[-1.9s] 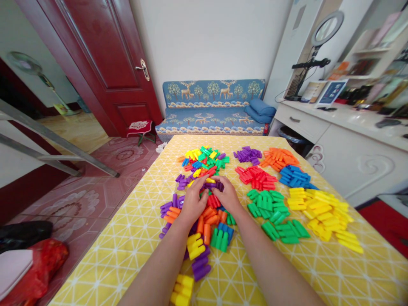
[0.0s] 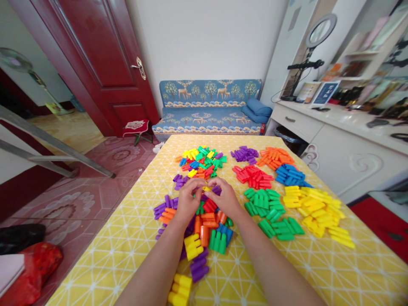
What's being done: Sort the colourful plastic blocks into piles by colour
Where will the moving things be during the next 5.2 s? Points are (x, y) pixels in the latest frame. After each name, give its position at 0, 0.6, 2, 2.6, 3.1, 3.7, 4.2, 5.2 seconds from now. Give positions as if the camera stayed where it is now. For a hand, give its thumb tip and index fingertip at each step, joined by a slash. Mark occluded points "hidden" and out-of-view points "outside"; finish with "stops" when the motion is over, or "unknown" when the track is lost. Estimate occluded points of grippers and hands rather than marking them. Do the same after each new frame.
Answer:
small yellow block: (207, 189) (332, 196) hidden hidden hidden hidden hidden hidden
small purple block: hidden (224, 200) (224, 200) (224, 200) (224, 200) (225, 202) (222, 189) (221, 177)
wide purple block: (217, 190) (217, 190) (217, 190) (210, 190) (209, 188) (207, 190) (210, 191) (210, 181)
left hand: (202, 187)/(207, 188) (205, 188)/(211, 187) (206, 191)/(211, 188) (212, 193)/(214, 185) (206, 190)/(209, 186) stops
right hand: (207, 192)/(208, 187) (323, 196)/(331, 189) (221, 200)/(211, 185) (219, 191)/(215, 185) (221, 200)/(214, 187) (225, 205)/(225, 197) (222, 194)/(221, 187) (224, 187)/(224, 184)

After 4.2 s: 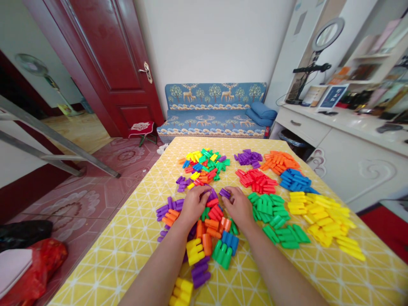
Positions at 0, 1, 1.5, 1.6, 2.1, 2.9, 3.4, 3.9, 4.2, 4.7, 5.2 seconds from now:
small purple block: (224, 193) (224, 180) (240, 149) (240, 151) hidden hidden hidden hidden hidden hidden hidden
wide purple block: (212, 195) (212, 194) (212, 194) (212, 194) (212, 194) (207, 185) (223, 163) (231, 161) (235, 160) stops
left hand: (209, 193)/(213, 189) (208, 192)/(212, 189) (208, 192)/(212, 190) (208, 192)/(212, 190) (208, 192)/(212, 190) (202, 186)/(204, 178) (225, 163)/(222, 159) unknown
right hand: (224, 197)/(224, 190) (227, 190)/(227, 187) (242, 154)/(241, 154) (242, 154)/(240, 154) (234, 159)/(231, 158) (210, 192)/(210, 194) (214, 192)/(211, 193) stops

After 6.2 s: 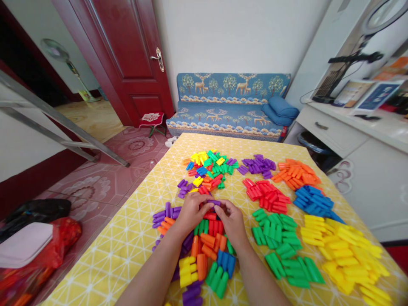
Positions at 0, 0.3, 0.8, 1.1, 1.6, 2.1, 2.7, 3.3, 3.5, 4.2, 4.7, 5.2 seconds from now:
purple block: (214, 202) (216, 203) (221, 201) (230, 192) (249, 167) hidden hidden hidden hidden hidden hidden hidden
blue block: hidden hidden hidden hidden hidden hidden hidden hidden (217, 214) (217, 208) (243, 196) (331, 186)
small green block: (230, 247) (230, 247) (230, 247) (230, 247) (230, 247) (230, 247) (230, 247) (226, 234) (220, 227) (222, 217) (223, 211) (223, 211)
left hand: (214, 204)/(216, 200) (212, 203)/(216, 201) (212, 205)/(214, 202) (211, 204)/(214, 202) (210, 204)/(214, 202) (210, 204)/(214, 202) (211, 204)/(215, 202) (210, 199)/(212, 205) (205, 193)/(211, 197) (202, 191)/(209, 193) (204, 193)/(210, 195) (205, 193)/(210, 196)
right hand: (216, 206)/(214, 202) (217, 206)/(215, 202) (223, 204)/(225, 199) (233, 195)/(235, 192) (249, 169)/(247, 165) (246, 169)/(243, 166) (223, 207)/(222, 202) (224, 241)/(222, 226) (219, 228)/(219, 220) (214, 209)/(212, 204) (244, 198)/(246, 193) (326, 189)/(329, 185)

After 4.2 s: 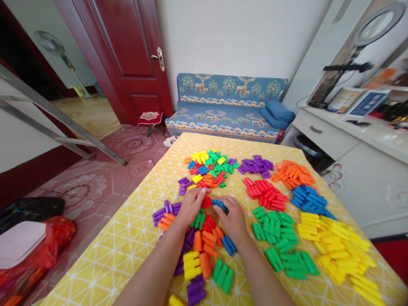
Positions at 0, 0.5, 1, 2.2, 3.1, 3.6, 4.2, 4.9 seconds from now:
blue block: (219, 205) (245, 194) (326, 185) hidden hidden hidden hidden hidden
small green block: (224, 214) (225, 208) (225, 208) (225, 208) (221, 212) (248, 215) hidden hidden
blue three-prong block: (229, 245) (229, 245) (229, 245) (229, 245) (229, 245) (229, 245) (229, 245) (230, 215)
left hand: (205, 189)/(212, 191) (207, 190)/(212, 193) (208, 191)/(212, 194) (209, 192)/(211, 198) (209, 192)/(210, 200) (209, 192)/(211, 200) (209, 193)/(212, 196) (210, 193)/(214, 195)
right hand: (217, 206)/(214, 202) (246, 195)/(248, 191) (322, 188)/(324, 185) (236, 219)/(227, 205) (225, 215)/(221, 210) (251, 210)/(250, 211) (239, 231)/(237, 223) (230, 217)/(230, 213)

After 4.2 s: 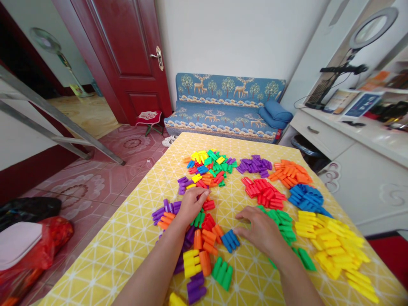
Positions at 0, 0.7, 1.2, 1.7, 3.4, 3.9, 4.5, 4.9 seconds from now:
blue three-prong block: (230, 241) (230, 212) (227, 215) (227, 208) hidden (325, 204) hidden hidden
green three-prong block: (198, 219) (198, 219) (198, 219) (198, 219) (198, 219) (198, 219) (198, 219) (208, 205)
yellow three-prong block: (192, 263) (192, 263) (192, 263) (192, 263) (192, 263) (192, 263) (191, 259) (195, 229)
left hand: (209, 192)/(212, 195) (210, 192)/(213, 194) (213, 197)/(215, 199) (218, 210)/(213, 212) (211, 199)/(215, 196) (211, 198)/(214, 196) (203, 186)/(208, 189) (170, 172)/(188, 174)
right hand: (238, 230)/(237, 221) (230, 215)/(229, 212) (228, 219)/(226, 211) (227, 211)/(229, 207) unknown

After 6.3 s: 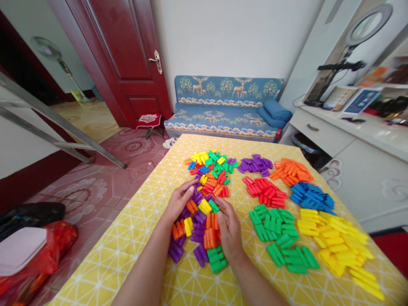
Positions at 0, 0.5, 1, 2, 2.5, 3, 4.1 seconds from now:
green three-prong block: (214, 206) (211, 209) (212, 207) (243, 206) (271, 212) hidden hidden
yellow three-prong block: (188, 226) (190, 242) stops
left hand: (195, 188)/(200, 182) (207, 210)/(207, 204) (208, 208)/(210, 202) (212, 205)/(213, 208) stops
right hand: (218, 213)/(217, 199) (216, 212)/(214, 204) (218, 210)/(215, 207) (244, 206)/(243, 200) (266, 205)/(265, 205) (217, 222)/(215, 202) (221, 226)/(211, 213)

